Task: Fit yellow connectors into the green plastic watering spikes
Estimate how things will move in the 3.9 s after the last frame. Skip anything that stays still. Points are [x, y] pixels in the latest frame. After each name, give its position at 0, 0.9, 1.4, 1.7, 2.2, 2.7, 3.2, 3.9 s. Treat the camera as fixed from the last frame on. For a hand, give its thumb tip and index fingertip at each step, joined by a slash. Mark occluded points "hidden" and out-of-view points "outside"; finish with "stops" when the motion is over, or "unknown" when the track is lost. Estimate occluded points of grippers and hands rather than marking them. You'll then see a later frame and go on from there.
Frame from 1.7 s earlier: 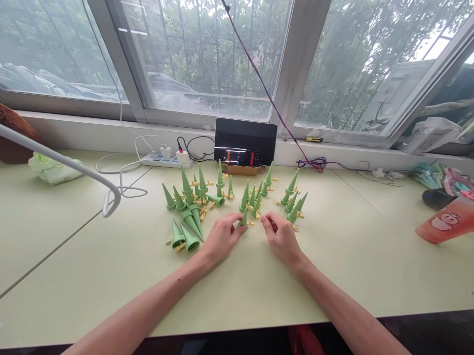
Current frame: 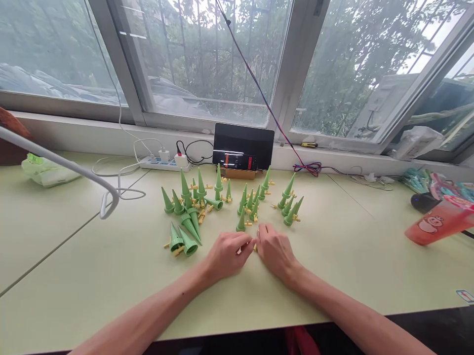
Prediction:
yellow connector: [256, 248] hidden hidden [261, 219] [260, 216] [257, 217] [256, 218] [252, 221]
left hand: [252, 242]/[243, 257] [219, 231]/[222, 236] [240, 220]/[236, 216] [245, 229]/[243, 219] [245, 228]/[243, 229] [242, 215]/[237, 224] [243, 218]/[241, 221] [245, 222]/[245, 221]
right hand: [262, 235]/[261, 240] [264, 217]/[261, 221] [264, 214]/[265, 218] [263, 214]/[264, 218] [261, 215]/[260, 219] [260, 216]/[259, 221] [258, 218]/[257, 219] [253, 224]/[252, 222]

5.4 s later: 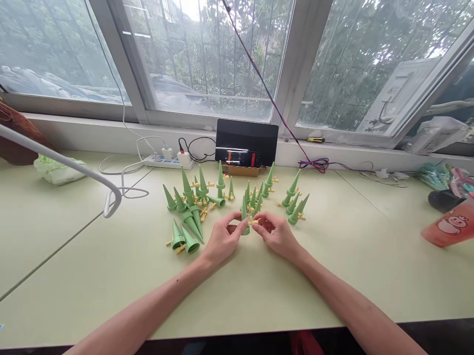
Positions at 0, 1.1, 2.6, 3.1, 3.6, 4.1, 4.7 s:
right hand: [254, 224]/[253, 224] [253, 226]/[255, 231] [256, 223]/[261, 236] [254, 226]/[255, 229] stops

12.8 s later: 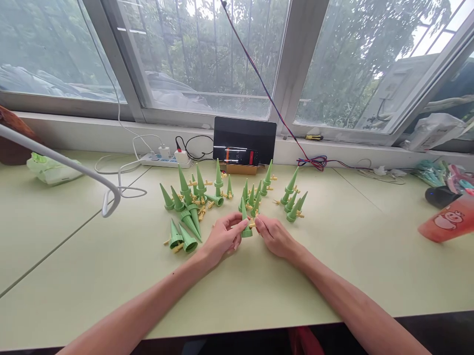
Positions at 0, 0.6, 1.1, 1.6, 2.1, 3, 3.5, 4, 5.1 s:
green watering spike: [245, 223] [247, 225] [248, 223] [249, 222] [246, 226] [246, 229] [247, 230] [245, 228] [254, 229]
left hand: [250, 220]/[251, 223] [254, 224]/[253, 222] [253, 227]/[253, 222] [253, 229]/[252, 225] [253, 229]/[252, 231] [252, 231]/[255, 232] [253, 230]/[256, 231] [251, 229]/[251, 235] [250, 228]/[253, 222]
right hand: [256, 219]/[263, 233] [257, 218]/[265, 233] [257, 217]/[265, 233] [257, 217]/[265, 233] [256, 219]/[265, 235] [255, 219]/[264, 234] [255, 217]/[264, 234] [253, 225]/[251, 223] [257, 223]/[259, 226]

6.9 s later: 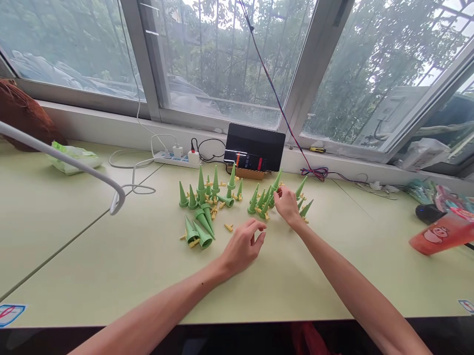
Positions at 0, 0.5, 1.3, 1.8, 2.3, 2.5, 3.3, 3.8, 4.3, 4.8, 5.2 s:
small yellow connector: hidden hidden hidden hidden hidden hidden hidden [220, 209] [230, 214] [244, 214] [244, 214]
green watering spike: [204, 238] [204, 238] [204, 238] [204, 238] [204, 238] [204, 238] [204, 238] [204, 238] [204, 238] [205, 240] [213, 245]
left hand: [264, 233]/[267, 234] [264, 234]/[268, 234] [264, 234]/[267, 235] [264, 235]/[267, 235] [260, 231]/[264, 233] [258, 231]/[263, 233] [217, 215]/[217, 217] [215, 215]/[215, 215] [216, 214]/[215, 215] [217, 221]/[225, 218] [224, 226]/[231, 223]
right hand: [276, 192]/[274, 195] [283, 210]/[278, 205] [282, 211]/[280, 202] [283, 223]/[279, 208] [264, 230]/[260, 234] [260, 229]/[255, 234] [256, 228]/[252, 232] stops

